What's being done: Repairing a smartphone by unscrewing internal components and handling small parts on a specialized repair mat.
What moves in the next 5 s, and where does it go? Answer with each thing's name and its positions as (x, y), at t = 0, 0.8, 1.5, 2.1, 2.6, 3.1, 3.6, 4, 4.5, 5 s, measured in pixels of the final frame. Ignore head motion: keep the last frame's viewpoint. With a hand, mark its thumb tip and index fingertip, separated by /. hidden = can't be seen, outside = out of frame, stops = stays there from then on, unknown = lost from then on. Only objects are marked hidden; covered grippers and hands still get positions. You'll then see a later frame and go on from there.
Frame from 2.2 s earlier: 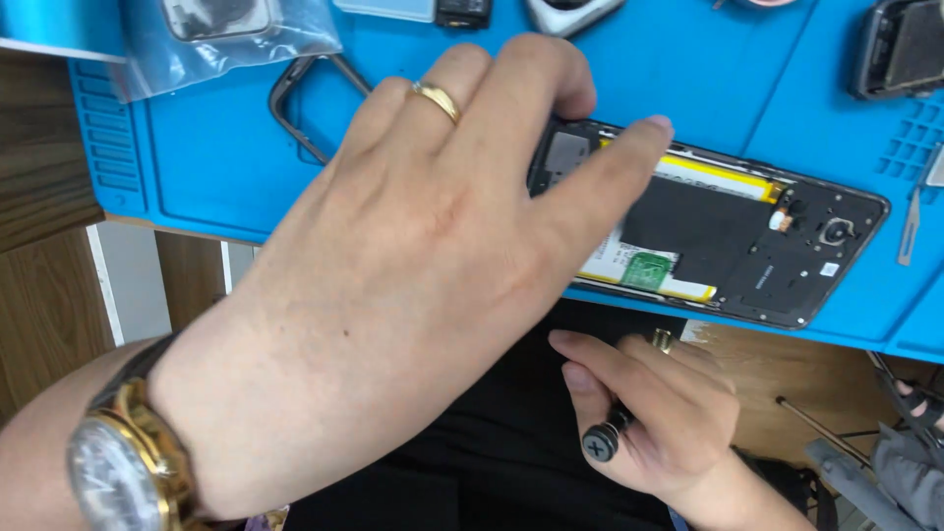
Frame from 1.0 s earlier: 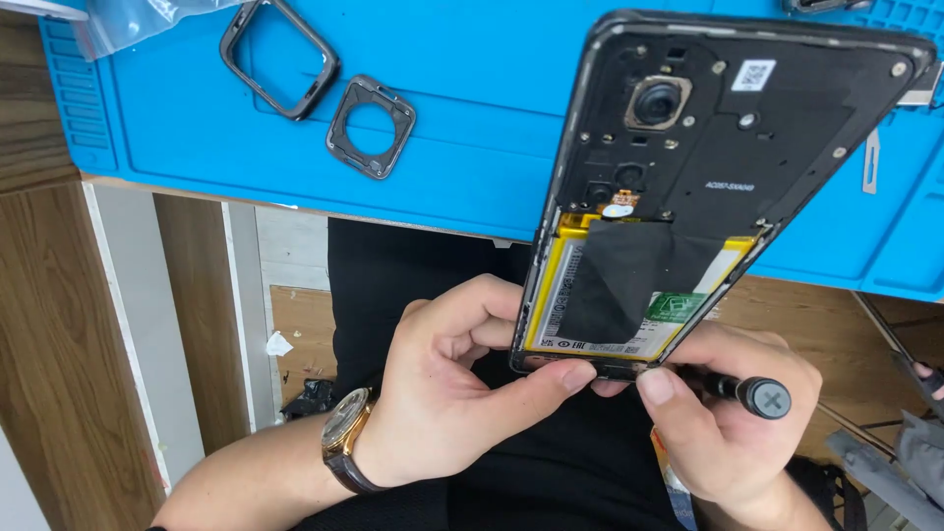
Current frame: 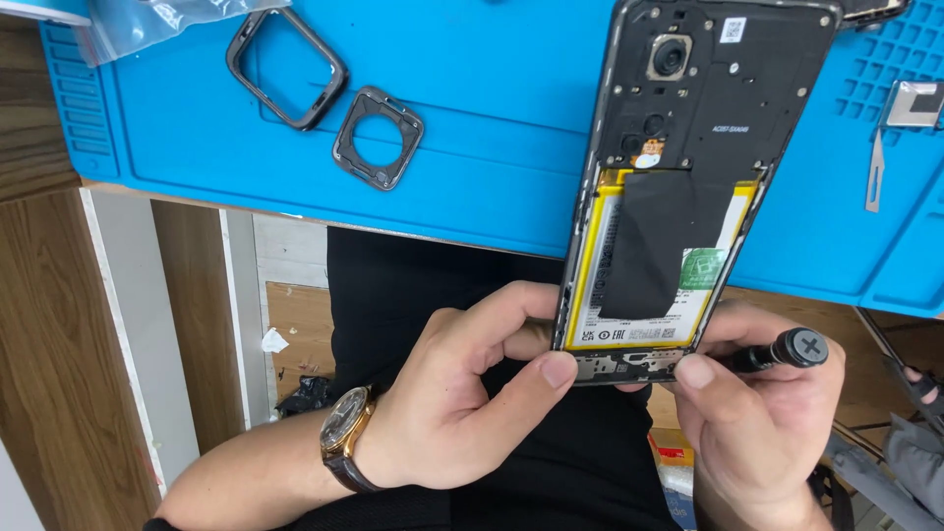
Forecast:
smartphone with back cover removed: (687, 204) (707, 202) (637, 311) (586, 176) (614, 171) stops
black precision screwdriver: (755, 358) (751, 355) (928, 388) outside outside outside outside outside outside outside
left hand: (568, 359)/(592, 310) (603, 424)/(610, 297) (575, 347)/(589, 345) (538, 252)/(567, 251) (563, 291)/(606, 262) (521, 340)/(576, 280) (682, 319)/(676, 277) (665, 322)/(760, 236) (661, 328)/(759, 239) (637, 332)/(741, 260)
right hand: (683, 360)/(682, 326) (699, 350)/(679, 320) (855, 366)/(808, 318) outside outside outside outside outside (917, 269)/(939, 232) (849, 199)/outside

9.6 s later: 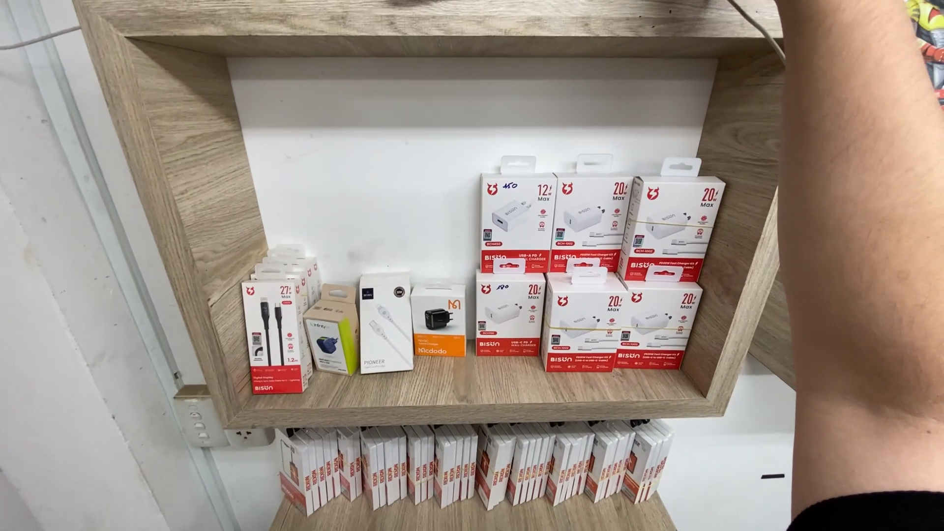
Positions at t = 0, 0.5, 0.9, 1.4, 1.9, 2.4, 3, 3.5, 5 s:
rubber-banded bundle of clear plastic parts packets: hidden (599, 519) outside outside outside outside outside outside outside

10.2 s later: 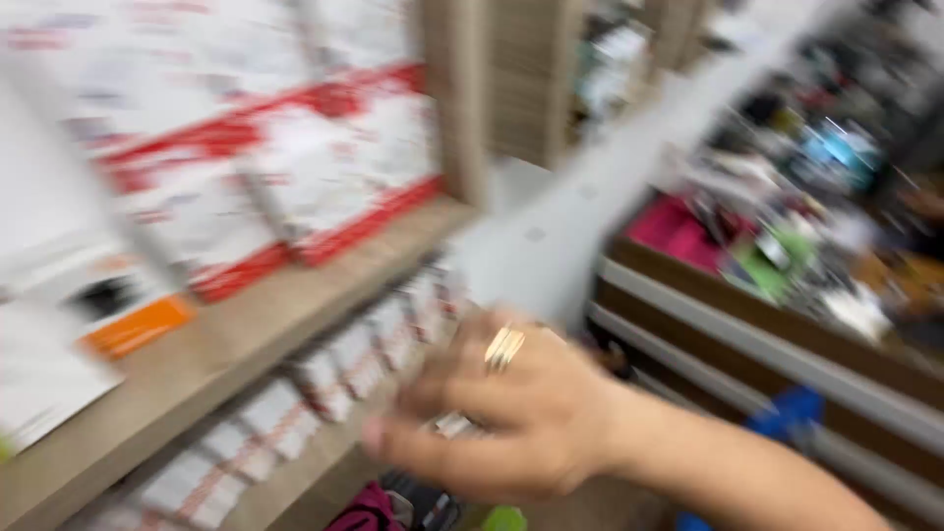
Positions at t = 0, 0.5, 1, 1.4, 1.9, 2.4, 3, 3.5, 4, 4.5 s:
right hand: (412, 449)/(372, 436) outside outside outside outside outside outside outside outside outside

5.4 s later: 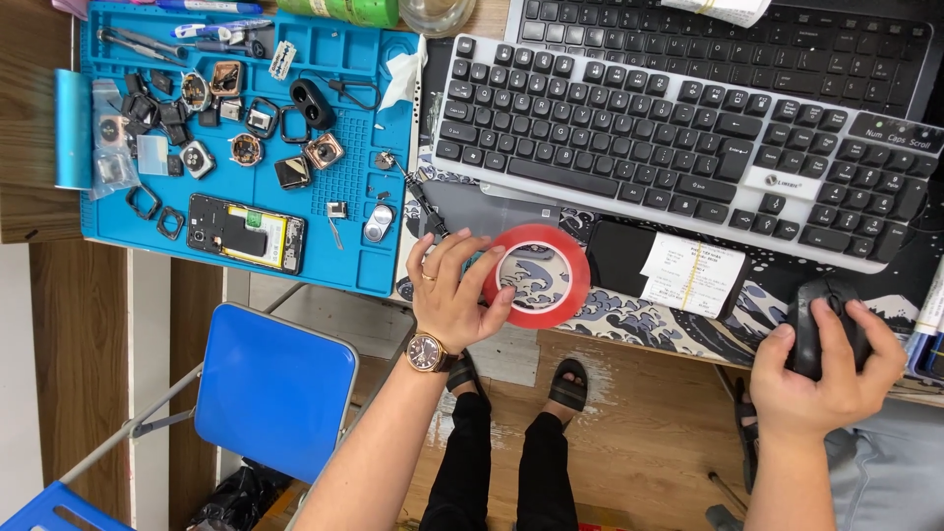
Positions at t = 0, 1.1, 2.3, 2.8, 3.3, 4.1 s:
left hand: (510, 286)/(499, 251) (509, 287)/(499, 253) (645, 61)/(638, 38) unknown

